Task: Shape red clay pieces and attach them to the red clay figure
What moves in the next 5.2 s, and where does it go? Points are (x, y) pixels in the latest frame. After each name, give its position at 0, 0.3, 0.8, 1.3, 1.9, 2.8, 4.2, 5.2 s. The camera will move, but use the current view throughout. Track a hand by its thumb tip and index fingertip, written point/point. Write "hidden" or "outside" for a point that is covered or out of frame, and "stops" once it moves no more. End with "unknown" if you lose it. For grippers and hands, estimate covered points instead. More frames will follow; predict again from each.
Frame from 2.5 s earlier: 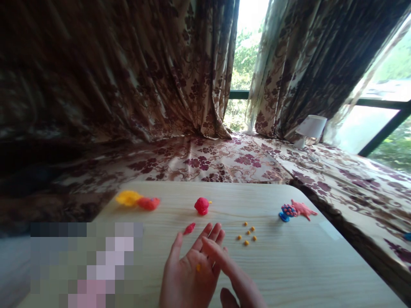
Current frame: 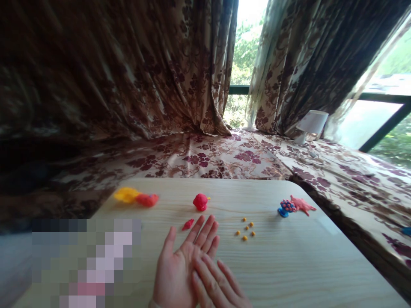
long red clay strip: (212, 243) (212, 243) (212, 243) (212, 243) (212, 243) (200, 240) (190, 254) (210, 257)
left hand: (177, 227)/(206, 218) (189, 227)/(207, 216) (178, 229)/(195, 223) unknown
right hand: (206, 288)/(193, 270) (220, 279)/(207, 259) (235, 224)/(231, 227) (232, 219)/(231, 226) (238, 262)/(226, 260) (207, 243)/(205, 248) (199, 258)/(191, 258) (210, 259)/(201, 256)

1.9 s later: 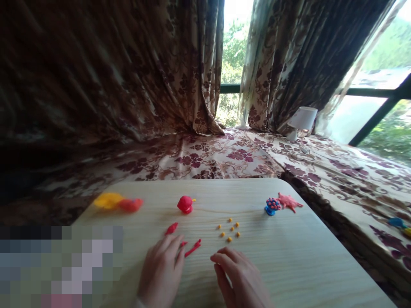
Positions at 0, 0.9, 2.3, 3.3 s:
long red clay strip: (193, 248) (184, 245) (171, 261) (187, 264)
left hand: (184, 248)/(187, 239) (167, 255)/(170, 253) (168, 260)/(173, 259) (184, 261)/(189, 266)
right hand: (220, 266)/(208, 265) (191, 247)/(188, 253) (177, 264)/(168, 266) (188, 265)/(178, 263)

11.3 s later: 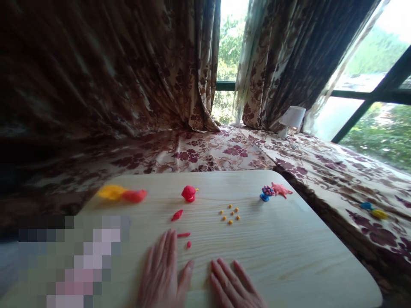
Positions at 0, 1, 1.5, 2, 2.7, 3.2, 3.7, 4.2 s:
long red clay strip: hidden hidden (217, 250) (216, 252) (240, 230) (241, 226) stops
left hand: (186, 261)/(176, 234) (186, 261)/(177, 232) (185, 262)/(176, 233) (185, 261)/(176, 232) (220, 245)/(227, 236) (218, 249)/(225, 237) (220, 251)/(225, 238) (219, 252)/(224, 239)
right hand: (216, 298)/(211, 266) (221, 300)/(213, 268) (223, 307)/(215, 257) (227, 299)/(216, 258) (253, 246)/(246, 234) (260, 197)/(253, 184) (268, 194)/(268, 179) (271, 198)/(271, 181)

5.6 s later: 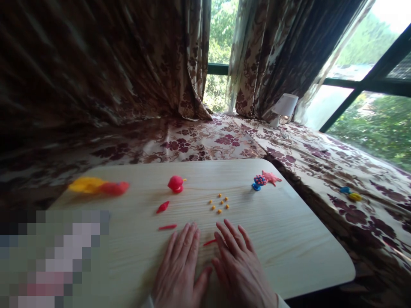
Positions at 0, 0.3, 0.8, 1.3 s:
long red clay strip: (211, 242) (211, 240) (212, 252) (212, 260)
left hand: (206, 267)/(203, 234) (209, 273)/(202, 235) (208, 272)/(203, 234) (211, 279)/(201, 233)
right hand: (221, 256)/(213, 237) (221, 260)/(214, 238) (217, 282)/(213, 252) (219, 295)/(213, 262)

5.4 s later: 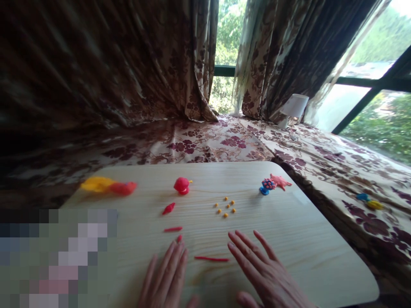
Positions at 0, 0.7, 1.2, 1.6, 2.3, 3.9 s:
long red clay strip: (211, 258) (209, 267) (209, 262) (209, 258) (208, 263) (215, 262)
right hand: (231, 297)/(224, 247) (228, 307)/(215, 281) (228, 303)/(216, 277) outside/(214, 278) (221, 306)/(212, 278) (224, 259)/(227, 264)

